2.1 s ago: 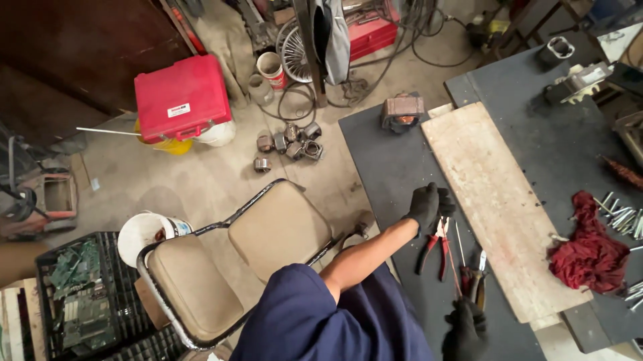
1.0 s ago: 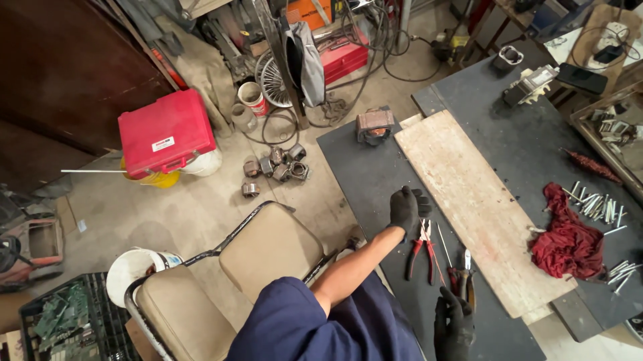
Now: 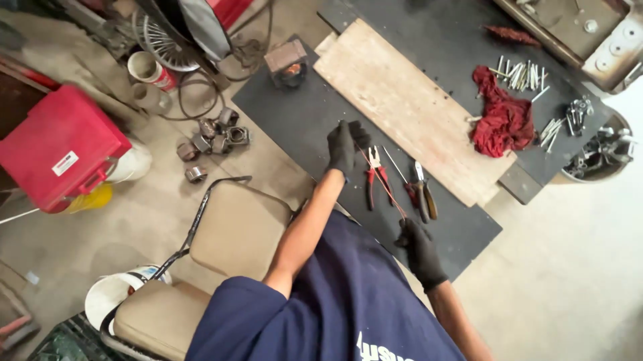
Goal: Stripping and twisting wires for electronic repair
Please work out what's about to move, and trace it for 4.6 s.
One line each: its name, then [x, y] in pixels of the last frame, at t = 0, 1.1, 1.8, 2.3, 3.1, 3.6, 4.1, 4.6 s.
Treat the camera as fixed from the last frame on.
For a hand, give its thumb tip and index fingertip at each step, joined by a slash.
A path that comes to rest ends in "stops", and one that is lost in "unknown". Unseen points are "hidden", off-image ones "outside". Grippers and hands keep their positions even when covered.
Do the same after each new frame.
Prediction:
thin copper wire: [382, 183] [375, 180] [375, 164] [376, 165] [379, 168] [372, 171] [344, 130] [336, 127]
left hand: [346, 120]/[359, 121] [339, 120]/[354, 122] [393, 185]/[392, 188] [398, 196]/[395, 201] [367, 145]/[370, 151] [352, 128]/[349, 124] [341, 125]/[341, 127] [340, 118]/[337, 128]
right hand: [409, 219]/[404, 222] [403, 218]/[398, 219] [405, 213]/[399, 215] [401, 218]/[405, 224] [405, 219]/[400, 218] [387, 216]/[391, 201] [354, 144]/[352, 145] [352, 140]/[351, 142]

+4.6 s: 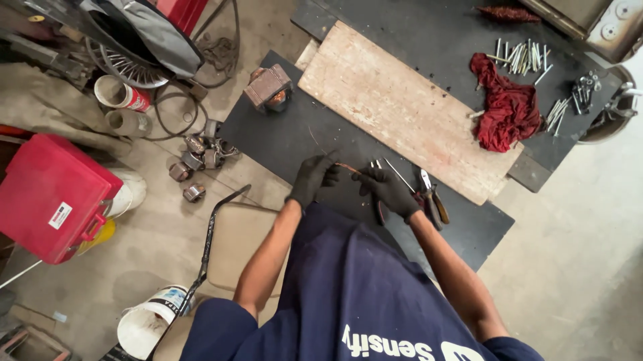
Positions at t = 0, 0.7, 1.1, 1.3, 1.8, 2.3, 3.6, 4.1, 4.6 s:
thin copper wire: [339, 163] [349, 170] [358, 163] [352, 164] [364, 174] [390, 205] [384, 205] [395, 204] [386, 201]
left hand: [342, 154]/[339, 163] [345, 161]/[342, 164] [322, 152]/[326, 154] [344, 154]/[352, 154] [351, 147]/[353, 149] [350, 146]/[353, 148] stops
right hand: [358, 177]/[356, 176] [347, 181]/[348, 160] [357, 167]/[347, 162] [348, 168]/[344, 166] [380, 209]/[380, 198] [420, 245]/[413, 252] [417, 245]/[411, 247] [428, 243]/[423, 237] [423, 247]/[416, 242]

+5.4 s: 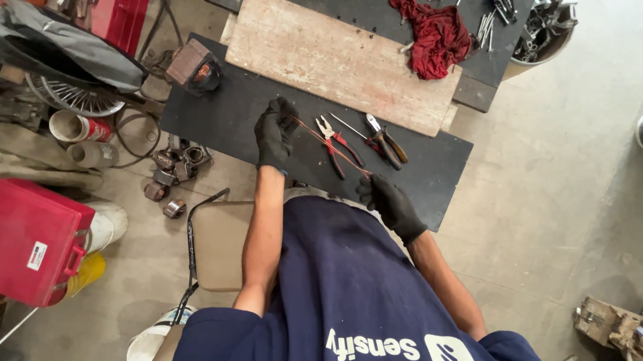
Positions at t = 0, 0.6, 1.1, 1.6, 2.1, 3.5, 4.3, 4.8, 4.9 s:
thin copper wire: [330, 145] [336, 148] [334, 147] [319, 132] [328, 144] [311, 129] [330, 135] [327, 144] [324, 143]
left hand: [276, 100]/[283, 100] [276, 100]/[285, 100] [274, 104]/[285, 104] [371, 161]/[366, 164] [377, 157]/[372, 157] [392, 153]/[388, 157] [336, 137]/[343, 137] [299, 119]/[304, 116] [298, 119]/[303, 116]
right hand: [374, 177]/[365, 182] [381, 171]/[374, 172] [382, 166]/[376, 175] [380, 164]/[377, 172] [384, 161]/[386, 153] [383, 155]/[382, 168] [379, 169]/[380, 178] [380, 170]/[377, 159] [377, 164]/[371, 153]

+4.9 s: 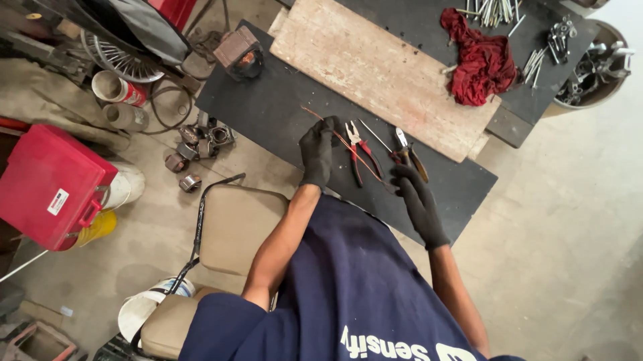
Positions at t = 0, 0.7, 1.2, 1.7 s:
thin copper wire: [351, 149] [346, 141] [320, 106] [312, 107]
left hand: [331, 122]/[335, 120] [332, 113]/[334, 110] [343, 125]/[344, 128] [302, 103]/[305, 107]
right hand: [400, 180]/[396, 169] [374, 183]/[374, 175] [333, 130]/[338, 113] [363, 150]/[358, 144]

